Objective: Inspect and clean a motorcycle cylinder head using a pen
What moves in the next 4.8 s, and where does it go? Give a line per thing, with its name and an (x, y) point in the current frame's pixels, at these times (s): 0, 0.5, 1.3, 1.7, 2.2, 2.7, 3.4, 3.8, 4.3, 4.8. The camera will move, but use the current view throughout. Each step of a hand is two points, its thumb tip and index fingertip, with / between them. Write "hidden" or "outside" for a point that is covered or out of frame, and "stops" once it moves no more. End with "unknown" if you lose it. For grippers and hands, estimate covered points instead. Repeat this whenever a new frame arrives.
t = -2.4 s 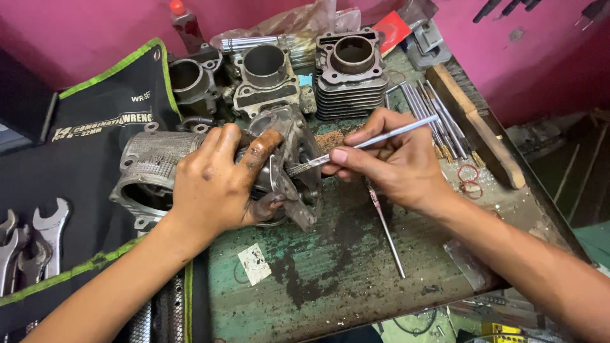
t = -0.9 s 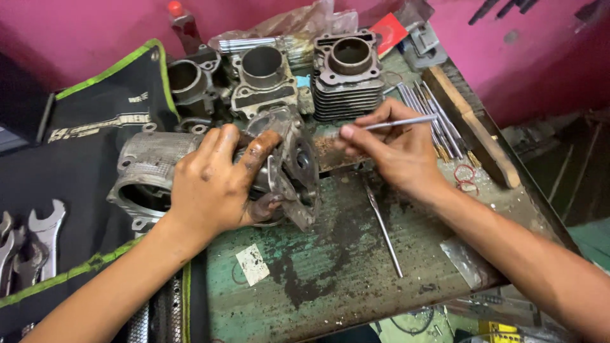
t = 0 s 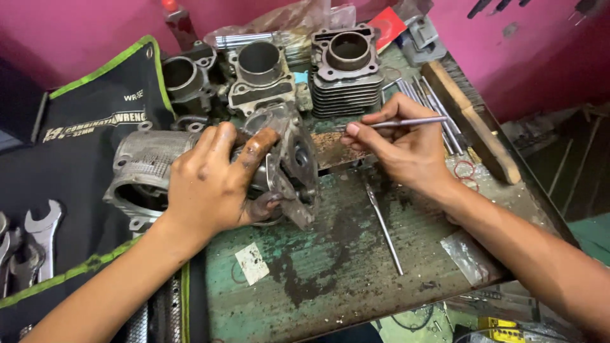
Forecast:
thin silver pen-like brush: (381, 125) (369, 140) (373, 140) (364, 147) (365, 169) (361, 165) (356, 165) (356, 172) (353, 176) (358, 164)
right hand: (352, 131)/(372, 132) (338, 150)/(356, 148) (345, 146)/(359, 145) (334, 161)/(351, 154) (339, 181)/(348, 168) (335, 173)/(347, 163) (341, 173)/(348, 170) (342, 166)/(341, 177) (330, 169)/(334, 172) (349, 163)/(347, 169)

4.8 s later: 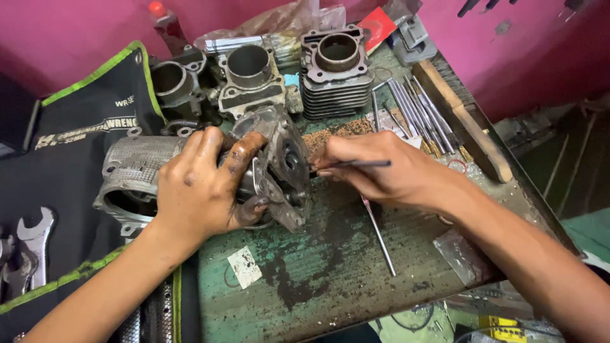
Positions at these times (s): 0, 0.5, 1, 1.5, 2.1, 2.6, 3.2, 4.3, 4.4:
thin silver pen-like brush: (347, 165) (350, 168) (351, 170) (348, 169) (354, 160) (348, 163) (345, 163) (354, 154) (356, 149)
right hand: (339, 164)/(336, 171) (328, 171)/(327, 173) (328, 171)/(322, 169) (328, 179)/(335, 176) (334, 167)/(330, 157) (326, 171)/(333, 167) (325, 168)/(324, 166) (327, 165)/(334, 164) (324, 166)/(325, 157)

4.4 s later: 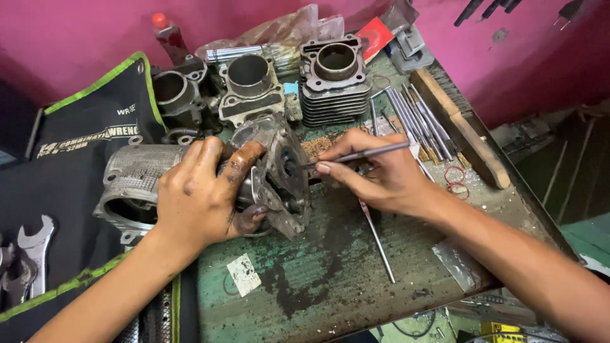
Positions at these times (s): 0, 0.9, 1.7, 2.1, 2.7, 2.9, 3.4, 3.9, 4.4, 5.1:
grey metal cylinder head: (259, 176) (258, 177) (254, 178) (253, 177) (253, 178) (253, 178) (251, 179) stops
thin silver pen-like brush: (353, 156) (360, 134) (354, 146) (361, 141) (357, 148) (362, 144) (361, 146) (355, 150) (358, 145) (360, 145)
left hand: (269, 211)/(257, 141) (273, 211)/(256, 141) (276, 211)/(256, 140) (273, 214)/(256, 140) (274, 212)/(256, 140) (273, 214)/(255, 141) (273, 212)/(258, 141) (273, 212)/(257, 138) (271, 208)/(233, 151) (271, 208)/(237, 150)
right hand: (321, 173)/(323, 164) (330, 148)/(339, 142) (326, 160)/(341, 155) (331, 154)/(342, 149) (326, 167)/(336, 159) (329, 162)/(342, 157) (327, 160)/(344, 156) (323, 167)/(333, 163) (327, 163)/(338, 156) (320, 160)/(333, 154)

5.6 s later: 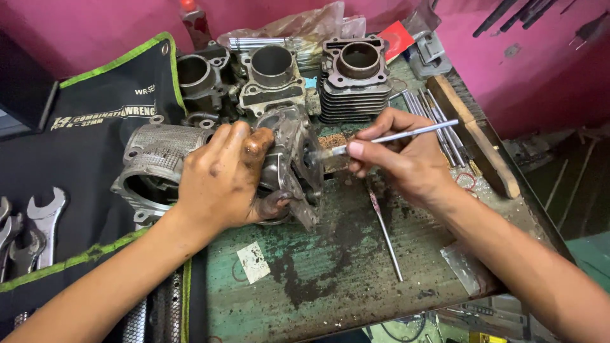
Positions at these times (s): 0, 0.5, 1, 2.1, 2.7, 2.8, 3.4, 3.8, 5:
grey metal cylinder head: (273, 168) (272, 170) (271, 166) (282, 170) (281, 174) (284, 172) (283, 152) stops
thin silver pen-like brush: (383, 140) (379, 146) (381, 150) (387, 142) (387, 139) (393, 134) (391, 137) (400, 135) (406, 168)
left hand: (298, 200)/(262, 141) (304, 204)/(272, 136) (300, 203)/(271, 126) (277, 224)/(294, 104) (278, 200)/(295, 127) (280, 204)/(293, 127) (287, 198)/(288, 127) stops
right hand: (351, 149)/(368, 143) (340, 155)/(357, 152) (340, 159)/(355, 155) (350, 157)/(363, 152) (351, 156)/(364, 150) (358, 144)/(372, 140) (350, 145)/(364, 144) (356, 140)/(374, 139) (352, 177)/(363, 171)

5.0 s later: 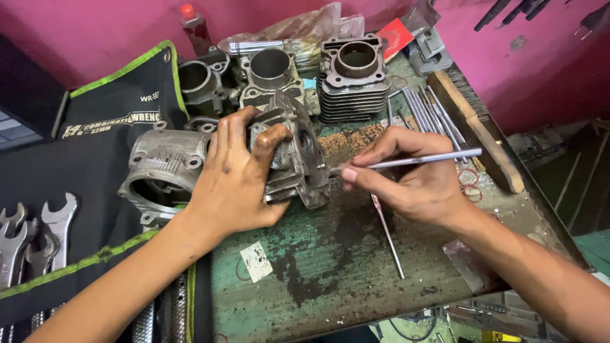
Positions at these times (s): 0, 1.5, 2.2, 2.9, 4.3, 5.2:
grey metal cylinder head: (281, 153) (279, 154) (282, 153) (298, 169) (275, 167) (297, 146)
thin silver pen-like brush: (398, 163) (394, 183) (408, 163) (447, 119) (350, 170) (370, 169)
left hand: (287, 198)/(283, 129) (286, 203)/(280, 126) (264, 226)/(302, 127) (325, 225)/(303, 124) (320, 211)/(237, 101) (312, 194)/(265, 114)
right hand: (345, 174)/(356, 168) (337, 188)/(349, 175) (354, 170)/(364, 159) (390, 109)/(406, 111) (317, 169)/(322, 141) (330, 162)/(342, 156)

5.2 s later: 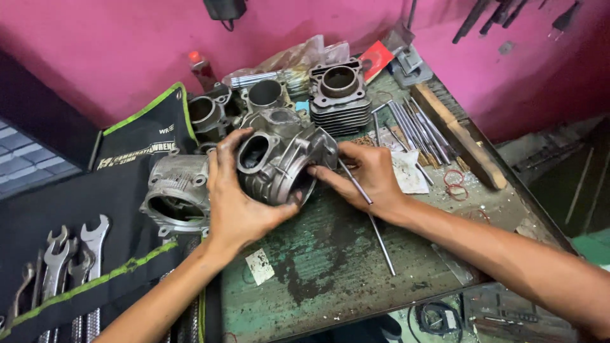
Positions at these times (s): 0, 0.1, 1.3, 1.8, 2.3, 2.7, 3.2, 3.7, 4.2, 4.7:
grey metal cylinder head: (282, 158) (286, 159) (266, 161) (262, 164) (266, 164) stops
thin silver pen-like brush: (349, 174) (352, 174) (391, 111) (366, 124) (366, 118) (364, 120) (364, 120) (362, 123) (362, 122) (367, 118)
left hand: (296, 197)/(252, 134) (298, 195)/(256, 130) (280, 184)/(239, 150) (276, 191)/(239, 160) (270, 187)/(247, 137) (270, 184)/(244, 149) (270, 185)/(249, 138) (270, 185)/(249, 139) (269, 187)/(251, 139) (271, 185)/(248, 145)
right hand: (314, 171)/(325, 165) (315, 172)/(319, 159) (365, 105)/(348, 93) (336, 125)/(338, 116) (335, 133)/(337, 121) (332, 130)/(352, 125) (331, 129)/(347, 127) (330, 130)/(346, 129) (329, 133)/(348, 131) (327, 133)/(344, 126)

